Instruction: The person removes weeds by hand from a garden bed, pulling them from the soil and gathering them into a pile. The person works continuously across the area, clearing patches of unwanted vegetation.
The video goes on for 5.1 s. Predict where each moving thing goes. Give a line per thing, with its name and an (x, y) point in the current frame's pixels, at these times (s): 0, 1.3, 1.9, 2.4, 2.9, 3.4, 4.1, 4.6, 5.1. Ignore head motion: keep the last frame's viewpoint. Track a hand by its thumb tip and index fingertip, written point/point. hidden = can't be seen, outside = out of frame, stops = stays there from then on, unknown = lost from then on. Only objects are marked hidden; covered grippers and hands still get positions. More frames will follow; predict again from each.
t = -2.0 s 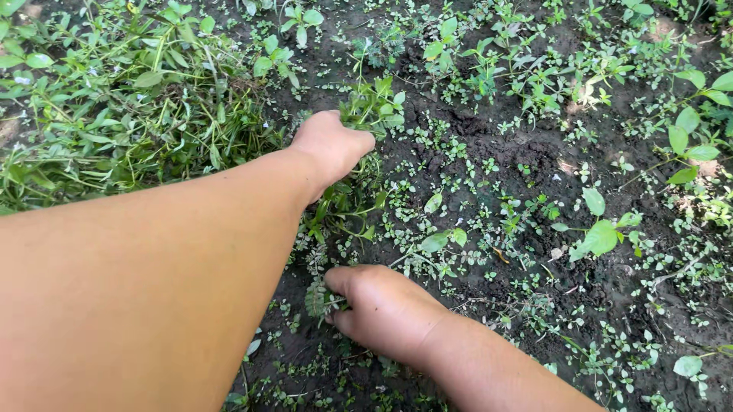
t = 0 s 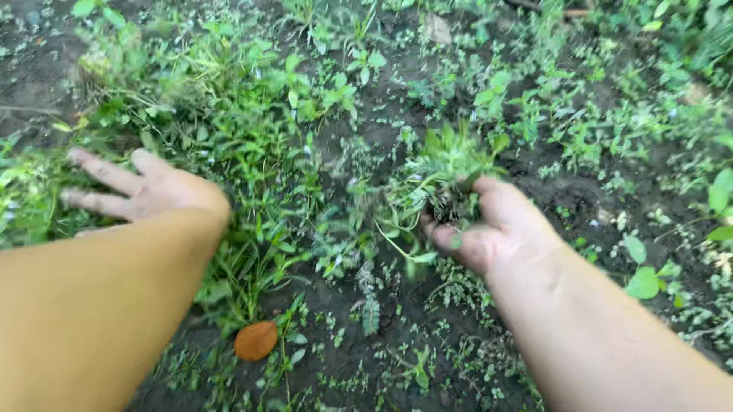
bunch of weeds with fern-like leaves: (441, 183) (427, 117) (426, 171) (445, 209) (413, 214) (390, 194) (381, 198) (358, 221) (367, 228)
bunch of long-stemmed weeds: hidden hidden hidden hidden hidden (325, 162) (318, 161) (337, 182) (315, 193)
left hand: (155, 144)/(99, 128) (362, 128)/(359, 107) (318, 156)/(313, 135) (321, 148)/(305, 144) (344, 161)/(327, 155) (325, 161)/(314, 164) (317, 154)/(308, 160) (323, 206)/(307, 202) (312, 195)/(303, 203)
right hand: (461, 186)/(453, 183) (443, 81)/(424, 86) (403, 146)/(395, 150) (453, 187)/(447, 195) (410, 198)/(411, 195) (376, 217)/(379, 193) (380, 183)/(384, 172) (338, 223)/(350, 222) (358, 208)/(358, 213)

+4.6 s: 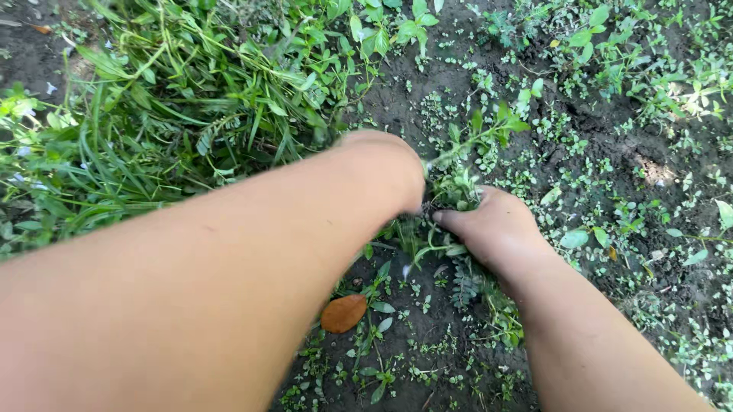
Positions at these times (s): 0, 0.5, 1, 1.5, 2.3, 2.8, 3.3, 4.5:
bunch of weeds with fern-like leaves: (460, 217) (470, 227) (509, 227) (494, 208) (492, 257) (481, 229) (470, 201) (423, 129)
bunch of long-stemmed weeds: (435, 166) (401, 176) (390, 91) (437, 181) (454, 192) (409, 162) (377, 219) outside
left hand: (418, 196)/(390, 185) (402, 181)/(380, 185) (392, 124)/(379, 129) (425, 205)/(403, 202) (418, 218)/(408, 216) (403, 169)/(395, 184) (390, 238)/(352, 208) (87, 134)/(43, 107)
right hand: (437, 221)/(444, 215) (460, 202)/(458, 207) (528, 180)/(520, 182) (478, 187)/(483, 171) (466, 220)/(469, 239) (453, 189)/(454, 204) (448, 175)/(446, 171) (420, 129)/(416, 126)

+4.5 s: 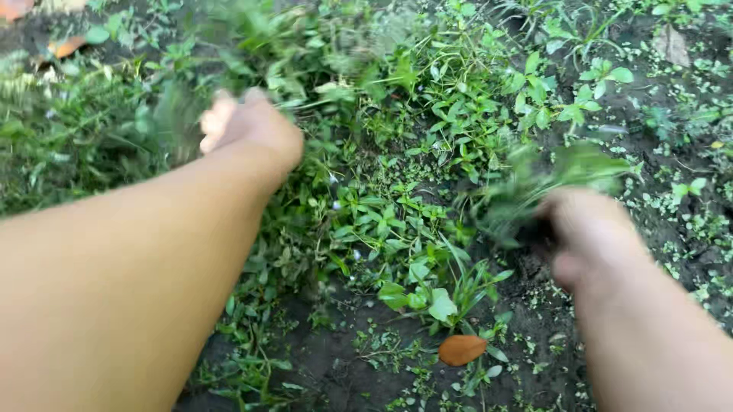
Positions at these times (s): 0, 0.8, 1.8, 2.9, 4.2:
bunch of weeds with grass blades: hidden (474, 269) (450, 219) (530, 220) (552, 271)
clump of leafy weeds with roots: hidden hidden (366, 167) (381, 229) (421, 233)
left hand: (283, 134)/(259, 109) (443, 238)/(446, 216) (413, 203)/(424, 188) (417, 174)/(396, 179) (478, 220)/(457, 207)
right hand: (533, 193)/(524, 190) (486, 225)/(479, 221) (455, 231)/(457, 229) (521, 220)/(516, 217) (543, 256)/(534, 270)

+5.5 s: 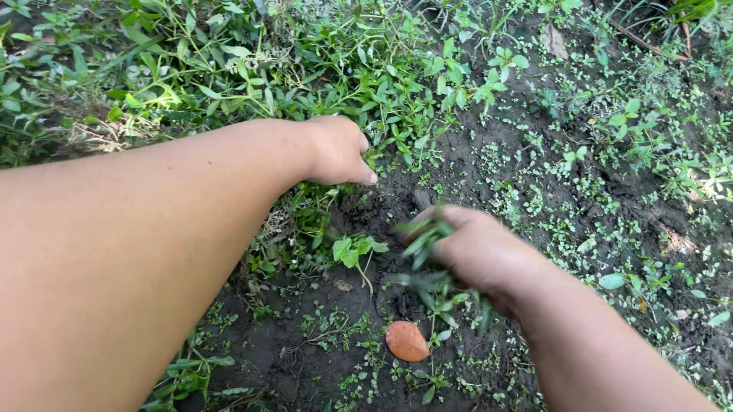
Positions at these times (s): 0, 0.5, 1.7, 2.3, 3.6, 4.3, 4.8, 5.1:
bunch of weeds with grass blades: (426, 246) (375, 234) (361, 223) (353, 226) (400, 179) (382, 159) (367, 187) (301, 193)
clump of leafy weeds with roots: (309, 212) (306, 227) (279, 204) (248, 123) (297, 182) (244, 160) (265, 183) (245, 240)
left hand: (368, 182)/(353, 160) (345, 222)/(332, 156) (282, 186)/(274, 176) (324, 169)/(307, 133) (320, 138)/(306, 140) (271, 153)/(247, 132) (294, 219)/(300, 210) (274, 197)/(288, 195)
right hand: (430, 254)/(409, 236) (363, 255)/(377, 239) (358, 240)/(355, 227) (361, 232)/(354, 223) (378, 187)/(371, 177) (357, 176)/(362, 162) (368, 205)/(349, 181) (316, 206)/(298, 177)

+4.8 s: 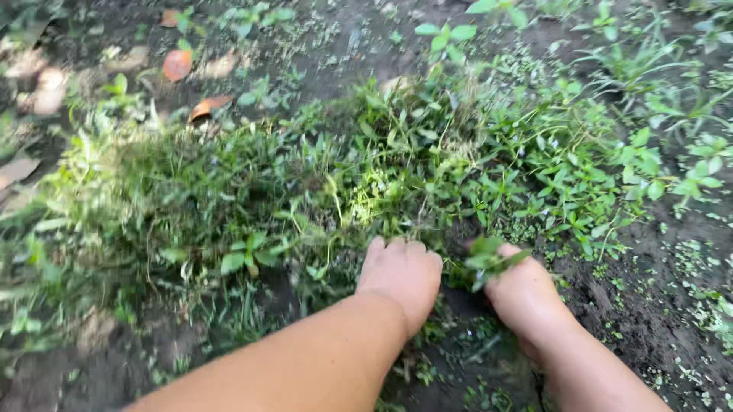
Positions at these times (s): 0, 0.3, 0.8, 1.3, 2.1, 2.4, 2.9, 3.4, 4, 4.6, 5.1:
bunch of weeds with grass blades: (487, 261) (426, 254) (463, 288) (485, 282) (446, 290) (413, 281) (410, 283) (405, 279) (398, 252) (439, 240) (392, 262)
clump of leafy weeds with roots: (401, 240) (373, 284) (343, 225) (380, 211) (193, 181) hidden hidden hidden hidden hidden hidden
handful of flowering weeds: hidden hidden hidden hidden hidden (309, 185) (307, 186) (329, 178) (244, 136) hidden hidden
left hand: (420, 278)/(423, 269) (407, 255)/(416, 254) (360, 245)/(366, 230) (417, 246)/(414, 239) (249, 180)/(245, 159) (356, 232)/(336, 209) (336, 224)/(334, 213) (337, 205)/(332, 198) (253, 165)/(233, 161) (317, 238)/(337, 217) (328, 205)/(322, 203)
right hand: (485, 278)/(469, 250) (438, 268)/(426, 239) (439, 299)/(439, 283) (454, 285)/(463, 286) (420, 289)/(429, 281) (388, 280)/(395, 270) (385, 278)/(390, 277) (383, 276)/(388, 277) (398, 269)/(406, 250) (425, 232)/(424, 228) (372, 269)/(374, 256)

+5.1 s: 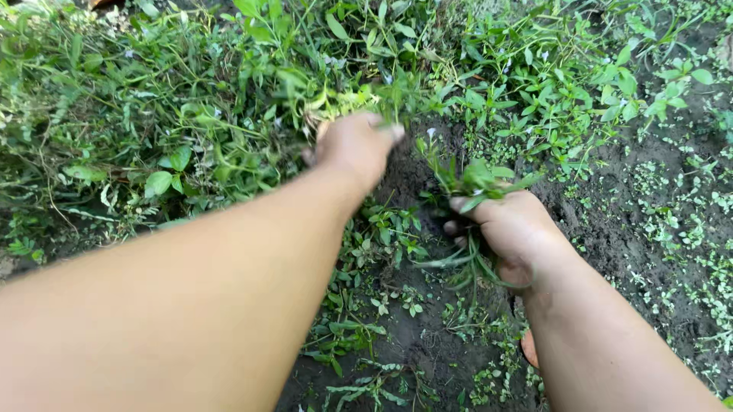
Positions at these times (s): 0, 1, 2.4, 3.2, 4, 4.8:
bunch of weeds with grass blades: (475, 195) (437, 188) (387, 253) (541, 133) (420, 238) (443, 202)
handful of leafy weeds: (366, 109) (356, 142) (340, 167) (334, 178) (324, 183) (279, 211)
left hand: (403, 132)/(391, 131) (382, 169)/(373, 175) (365, 181)/(347, 191) (384, 206)/(360, 204) (357, 217)/(317, 224) (343, 277)/(314, 255)
right hand: (454, 202)/(451, 189) (410, 187)/(407, 184) (394, 261)/(379, 237) (506, 137)/(511, 126) (424, 255)/(415, 225) (425, 207)/(420, 202)

